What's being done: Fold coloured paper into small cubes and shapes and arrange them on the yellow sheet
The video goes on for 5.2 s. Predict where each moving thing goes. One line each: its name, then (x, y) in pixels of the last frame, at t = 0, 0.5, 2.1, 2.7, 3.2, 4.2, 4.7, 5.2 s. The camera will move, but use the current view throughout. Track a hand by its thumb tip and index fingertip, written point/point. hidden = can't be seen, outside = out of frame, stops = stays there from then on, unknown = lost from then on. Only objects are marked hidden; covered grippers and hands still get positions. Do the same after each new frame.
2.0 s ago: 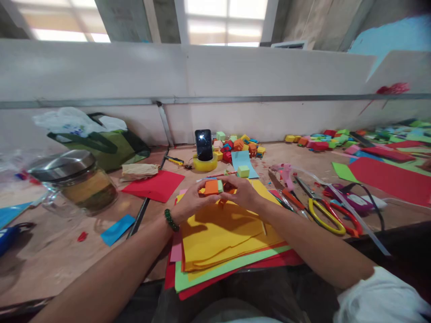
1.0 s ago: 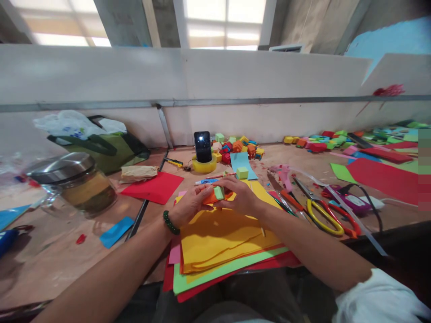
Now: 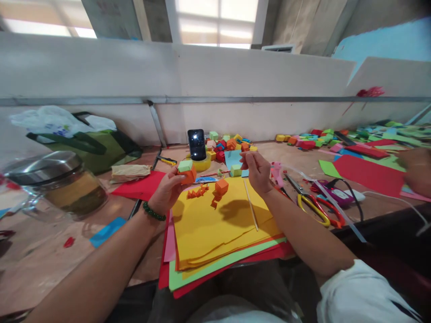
orange and green paper cube assembly: (187, 170) (197, 180) (201, 184) (212, 195) (214, 198) (215, 198) (205, 187) (193, 177)
pink hot glue gun: (276, 170) (276, 170) hidden (265, 207) (253, 208) (268, 204) (281, 161) (271, 171)
left hand: (189, 176)/(190, 166) (198, 186)/(197, 174) (201, 192)/(202, 179) (214, 205)/(213, 191) (213, 208)/(212, 194) (213, 209)/(214, 194) (207, 194)/(205, 183) (195, 184)/(194, 172)
right hand: (248, 155)/(238, 158) (237, 157)/(235, 160) unknown

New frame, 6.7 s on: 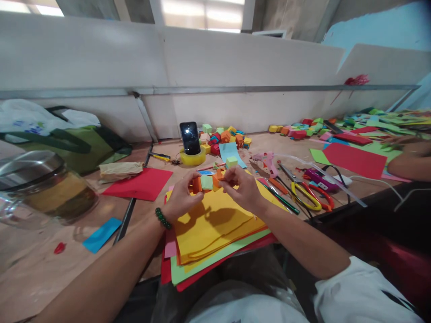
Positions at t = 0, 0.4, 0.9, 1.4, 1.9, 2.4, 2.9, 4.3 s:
left hand: (203, 191)/(204, 179) (202, 192)/(204, 178) (202, 192)/(204, 181) (202, 194)/(204, 181) (202, 194)/(205, 182) (202, 195)/(205, 182) (203, 195)/(206, 181) (213, 191)/(213, 183)
right hand: (222, 182)/(225, 183) (222, 182)/(221, 184) (219, 186)/(214, 189) (216, 188)/(212, 192) (217, 190)/(214, 190) (218, 191)/(211, 193) (221, 184)/(221, 178) (212, 184)/(214, 187)

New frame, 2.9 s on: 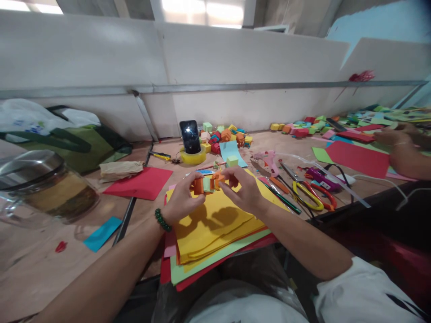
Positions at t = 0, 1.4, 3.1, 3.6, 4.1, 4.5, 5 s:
orange and green paper cube assembly: (204, 185) (209, 188) (227, 127) hidden hidden hidden hidden
orange open paper box: (217, 178) (217, 178) (217, 178) (217, 178) (217, 178) (217, 181) (210, 184)
left hand: (202, 194)/(206, 181) (212, 191)/(212, 182) (205, 184)/(204, 171) (207, 188)/(206, 176) (203, 184)/(203, 175) (184, 172)/(183, 168) (184, 172)/(186, 169)
right hand: (221, 184)/(221, 178) (212, 183)/(214, 186) (226, 129)/(230, 130) unknown

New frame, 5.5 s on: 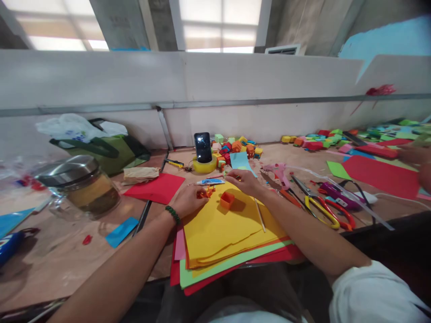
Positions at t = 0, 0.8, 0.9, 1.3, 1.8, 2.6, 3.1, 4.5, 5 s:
light green open paper box: (240, 172) (241, 171) (240, 169) (240, 178) (240, 209) stops
orange accordion-folded paper strip: (203, 194) (203, 194) (203, 194) (203, 194) (203, 194) (203, 194) (206, 199) (224, 189) (217, 189)
left hand: (207, 199)/(206, 198) (207, 189)/(209, 190) (206, 189)/(209, 189) (220, 211)/(225, 184) (198, 182)/(200, 180) (201, 184)/(203, 186) (210, 197)/(209, 196) (224, 194)/(221, 185) (218, 191)/(218, 184)
right hand: (226, 176)/(226, 181) (240, 173)/(242, 163) (243, 172)/(243, 158) (248, 184)/(237, 174) (248, 216)/(239, 196) (227, 172)/(220, 175) (223, 183)/(218, 184) (276, 182)/(285, 180) unknown

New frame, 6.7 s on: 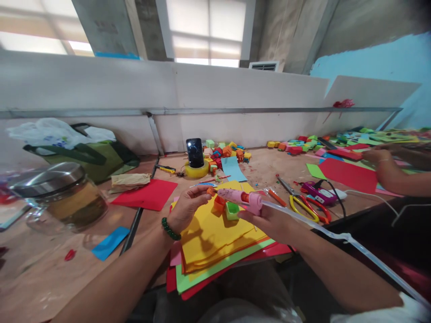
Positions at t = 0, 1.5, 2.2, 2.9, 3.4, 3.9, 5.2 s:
pink hot glue gun: (242, 199) (265, 173) stops
orange accordion-folded paper strip: (211, 191) (196, 181) (199, 178) (233, 204) (232, 205) hidden (232, 206)
thin wooden stick: (251, 208) (251, 208) (251, 208) (251, 208) (285, 192) (268, 190) (260, 192)
left hand: (215, 196)/(212, 188) (197, 180)/(195, 177) (200, 185)/(196, 181) (230, 207)/(229, 203) (231, 205)/(231, 208) (231, 206)/(230, 212) (228, 214)/(230, 204)

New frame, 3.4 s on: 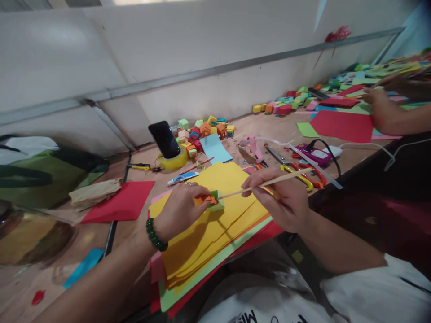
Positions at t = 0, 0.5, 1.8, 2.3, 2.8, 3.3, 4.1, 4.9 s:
light green open paper box: (215, 202) (219, 202) (217, 200) (217, 201) (216, 203) (213, 205) (198, 200) (175, 202)
thin wooden stick: (265, 184) (245, 183) (238, 183) (236, 185) (237, 183) (233, 186) hidden hidden
left hand: (211, 200)/(213, 202) (213, 200)/(212, 207) (212, 208)/(213, 196) (217, 208)/(217, 191) (218, 209)/(218, 195) (192, 209)/(200, 190) (204, 220)/(190, 188) (183, 218)/(182, 200)
right hand: (256, 189)/(250, 190) (239, 188)/(234, 193) (232, 189)/(228, 194) (230, 192)/(228, 198) (236, 189)/(232, 192) (244, 190)/(230, 188) (204, 211)/(208, 212) (196, 214)/(198, 212)

